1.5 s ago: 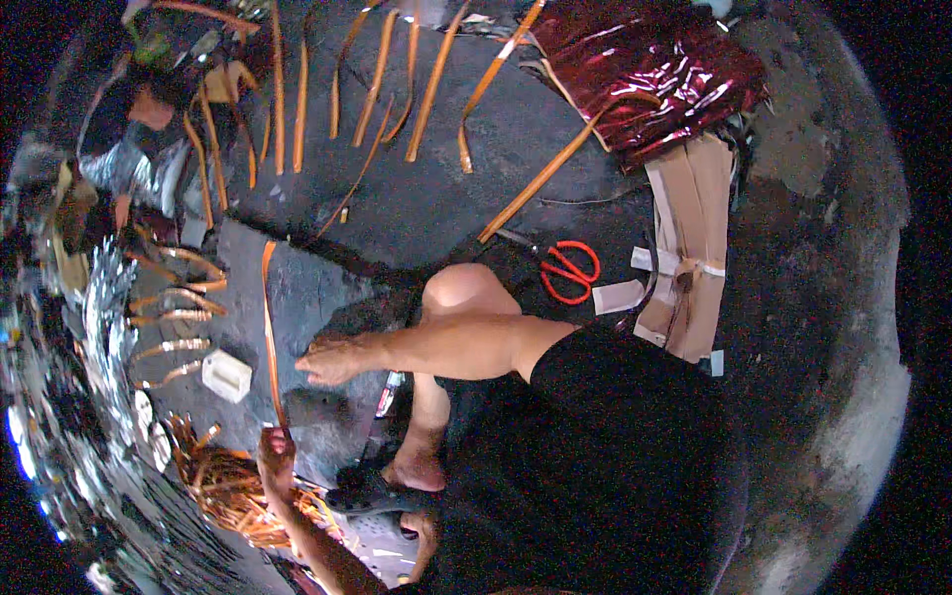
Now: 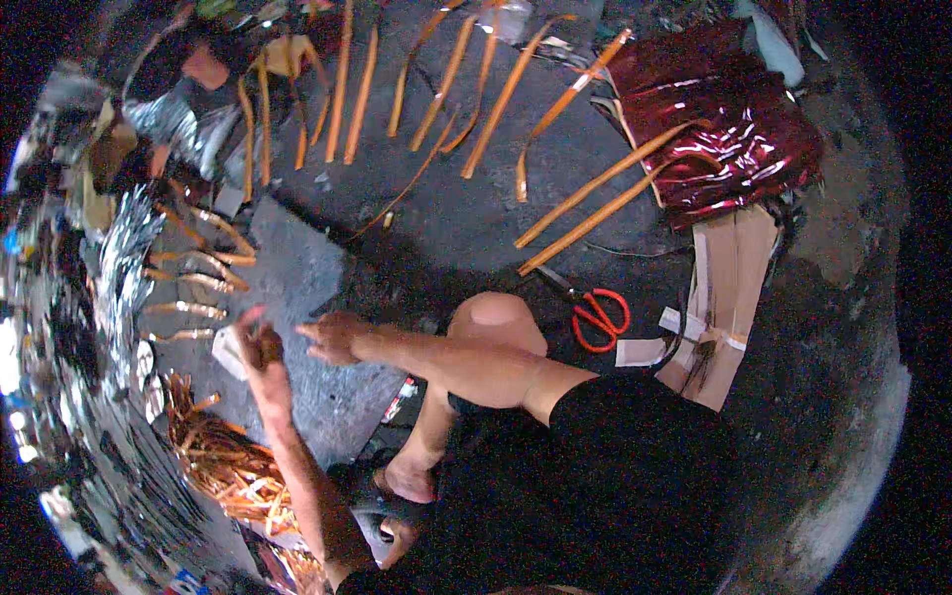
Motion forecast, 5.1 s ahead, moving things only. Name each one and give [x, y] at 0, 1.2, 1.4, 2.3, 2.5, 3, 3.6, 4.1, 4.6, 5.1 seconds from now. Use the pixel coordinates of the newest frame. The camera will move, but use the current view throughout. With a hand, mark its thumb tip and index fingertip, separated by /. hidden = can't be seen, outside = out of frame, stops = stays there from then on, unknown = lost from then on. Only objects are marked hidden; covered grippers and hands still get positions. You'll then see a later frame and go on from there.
bent orange strip: [559, 104] [543, 92] [546, 80] [553, 24] [538, 76] [514, 87] [495, 109] stops
long orange strip: hidden hidden hidden hidden hidden hidden hidden hidden [169, 487] [250, 453]
left hand: [271, 333]/[268, 319] [234, 411]/[231, 398] [237, 405]/[235, 393] [253, 405]/[251, 393] [253, 404]/[251, 392] [254, 407]/[253, 395] [252, 417]/[251, 407] [210, 465]/[210, 466] [165, 516]/[171, 508] [243, 483]/[248, 481]
right hand: [311, 359]/[303, 337] [496, 146]/[519, 113] [530, 95]/[563, 63] [565, 8]/outside [498, 117]/[529, 113] [455, 161]/[502, 138] [346, 209]/[353, 165] [311, 321]/[295, 282] [312, 314]/[299, 279] [260, 437]/[232, 429]

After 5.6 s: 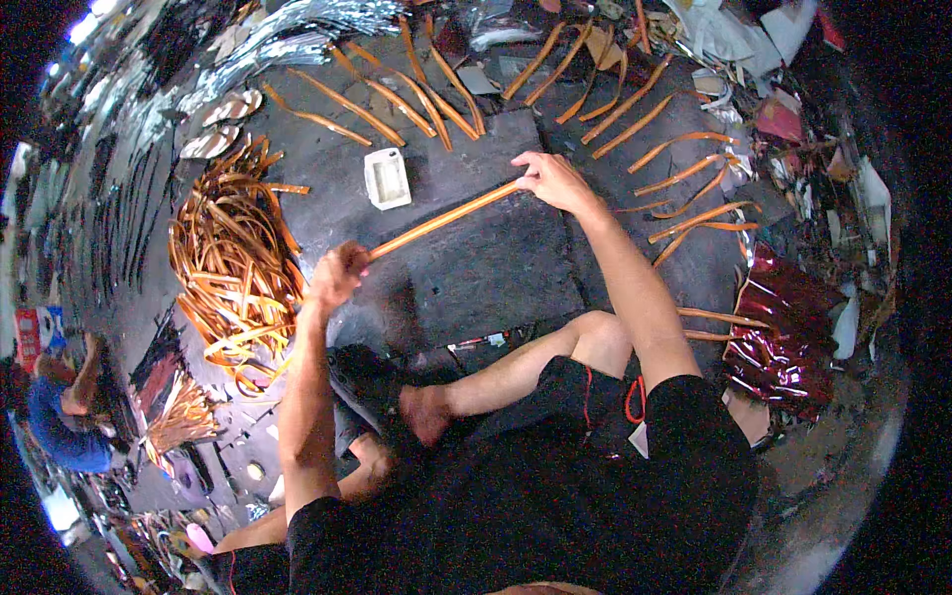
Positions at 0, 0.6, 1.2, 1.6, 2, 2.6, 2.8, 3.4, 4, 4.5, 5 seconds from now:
long orange strip: [424, 228] [398, 235] [425, 226] [410, 235] [400, 240] [403, 229] [404, 227] [400, 235] [425, 212] [416, 252] [406, 209]
left hand: [359, 263]/[362, 258] [369, 269]/[384, 245] [357, 273]/[376, 242] [360, 268]/[375, 252] [384, 258]/[391, 242] [377, 258]/[387, 241] [373, 261]/[376, 250] [309, 262]/[313, 257] [351, 265]/[358, 260] [402, 286]/[397, 279] [370, 256]/[377, 249]
right hand: [517, 180]/[513, 160] [377, 215]/[395, 189] [530, 212]/[530, 187] [417, 248]/[423, 224] [376, 218]/[391, 171] [461, 211]/[458, 186] [445, 237]/[443, 206] [336, 306]/[325, 278] [370, 322]/[348, 305] [392, 221]/[395, 193] [380, 311]/[385, 307]

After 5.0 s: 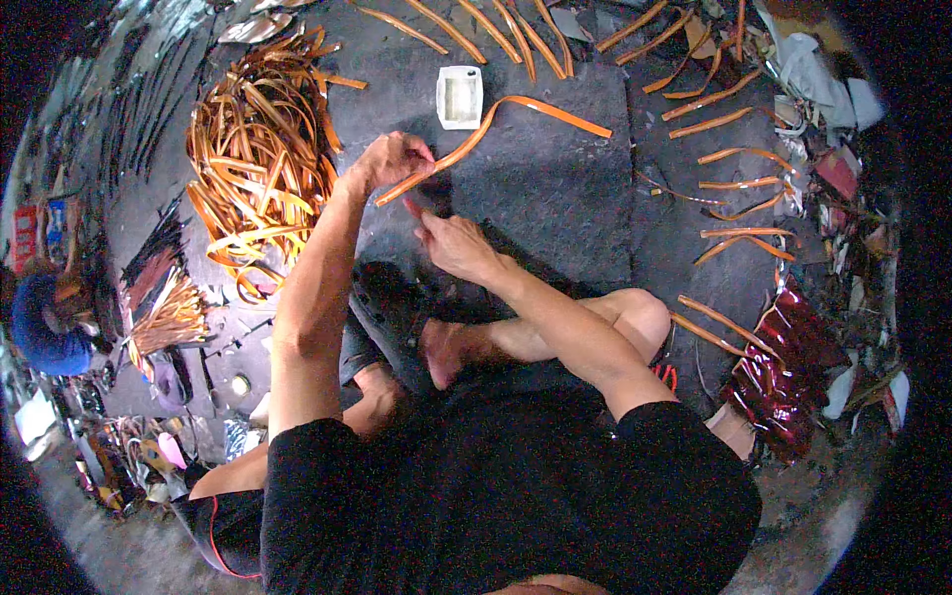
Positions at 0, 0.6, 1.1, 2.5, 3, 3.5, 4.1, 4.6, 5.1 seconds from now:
long orange strip: [483, 126] [505, 111] [815, 222] [734, 301] stops
left hand: [420, 169]/[429, 163] [428, 154]/[429, 151] [843, 201]/[835, 190] [368, 106]/[365, 100] [209, 177]/[199, 200] [229, 168]/[224, 184] [230, 174]/[222, 187] [156, 135]/[162, 141] [338, 200]/[339, 196]
right hand: [422, 229]/[426, 226] [493, 243]/[492, 221] [516, 194]/[517, 176] [521, 189]/[535, 147] [535, 175]/[539, 144] [542, 171]/[541, 146] [542, 170]/[539, 149] [531, 176]/[532, 147] [444, 205]/[428, 154]

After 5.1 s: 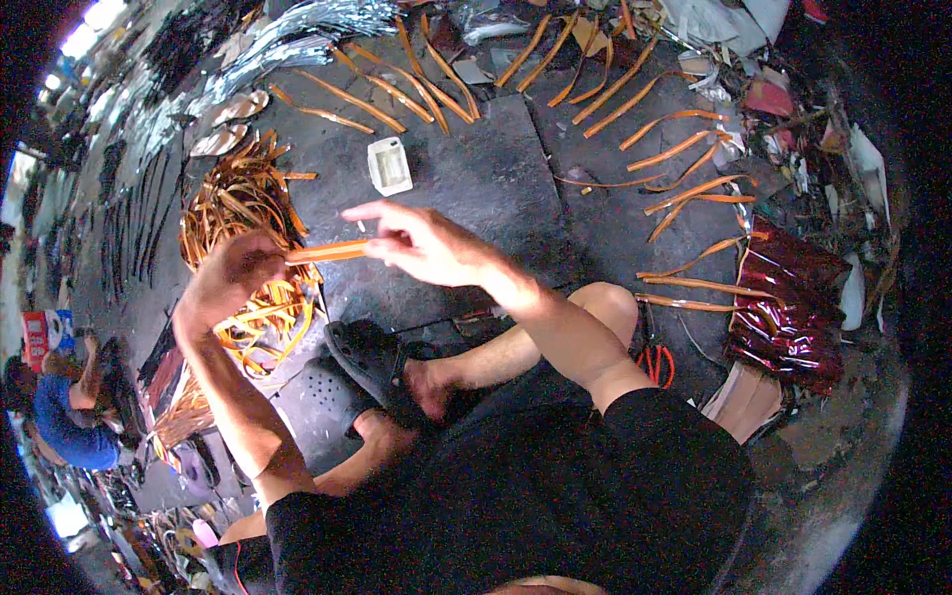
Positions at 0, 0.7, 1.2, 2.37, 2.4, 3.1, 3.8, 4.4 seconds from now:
long orange strip: [327, 251] [427, 203] [407, 218] [468, 180] [472, 180] [446, 191] [440, 198] [490, 181]
left hand: [291, 267]/[293, 265] [390, 232]/[390, 230] [383, 240]/[395, 223] [403, 236]/[406, 228] [403, 235]/[407, 226] [394, 234]/[400, 223] [364, 245]/[362, 236] [371, 219]/[373, 216]
right hand: [367, 253]/[346, 218] [457, 169]/[462, 139] [381, 200]/[394, 176] [389, 205]/[399, 167] [386, 204]/[396, 167] [473, 209]/[475, 178] [370, 304]/[363, 286] [439, 267]/[434, 251]

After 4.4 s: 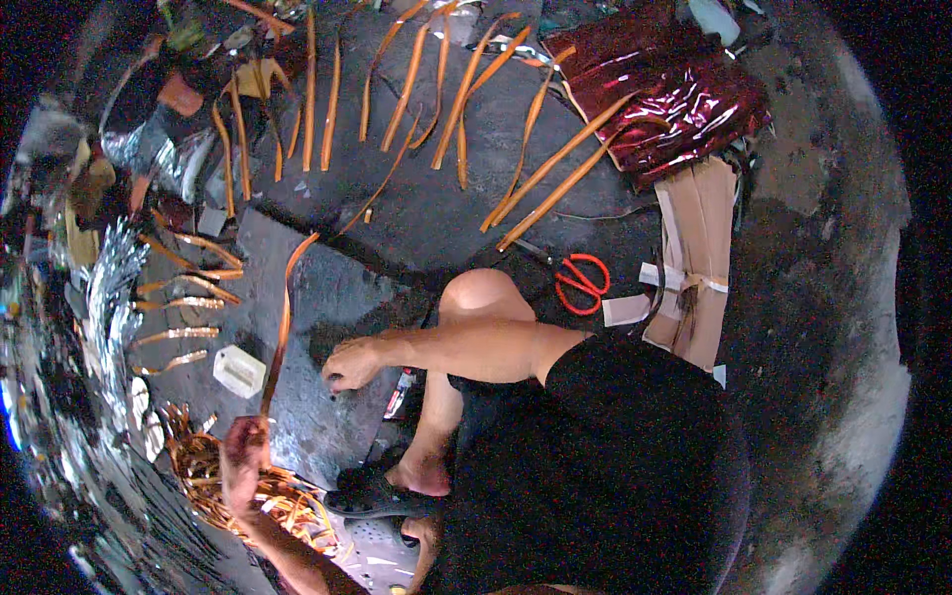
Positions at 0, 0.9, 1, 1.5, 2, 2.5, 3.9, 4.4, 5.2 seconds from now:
long orange strip: [286, 320] [521, 66] [515, 97] [502, 93] stops
left hand: [256, 437]/[257, 430] [508, 94]/[500, 91] [496, 136]/[487, 130] [285, 293]/[283, 287] [197, 539]/[196, 537] [212, 506]/[206, 508] [305, 391]/[303, 386] [301, 392]/[298, 380] [296, 390]/[293, 378]
right hand: [336, 395]/[325, 380] [302, 348]/[294, 329] [303, 345]/[294, 324] [308, 354]/[292, 331] [307, 361]/[280, 325] [309, 349]/[286, 317] [266, 398]/[238, 366] [259, 396]/[234, 362] [328, 272]/[307, 246]

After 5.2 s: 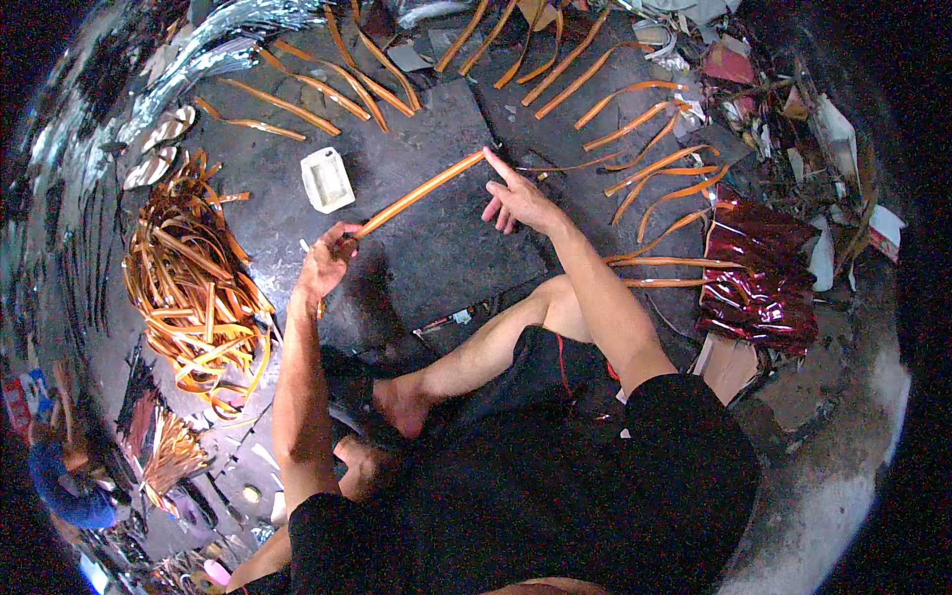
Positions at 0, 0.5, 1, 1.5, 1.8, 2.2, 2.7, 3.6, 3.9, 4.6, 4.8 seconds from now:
long orange strip: [402, 204] [399, 206] [392, 213] [371, 228] [388, 221] [404, 207] [661, 65] [620, 93] stops
left hand: [351, 243]/[359, 232] [336, 262]/[342, 257] [350, 254]/[356, 244] [289, 288]/[289, 287] [301, 276]/[301, 263] [307, 281]/[312, 272] outside [560, 88]/[546, 86] [382, 122]/[368, 135] [166, 260]/[160, 270] [151, 259]/[147, 270]
right hand: [491, 185]/[488, 153] [355, 239]/[352, 214] [407, 200]/[407, 171] [352, 287]/[334, 250] [314, 333]/[293, 308] [403, 295]/[388, 275] [415, 210]/[414, 191] [454, 182]/[451, 168] [430, 199]/[430, 171] [420, 204]/[420, 174] [419, 201]/[418, 176]

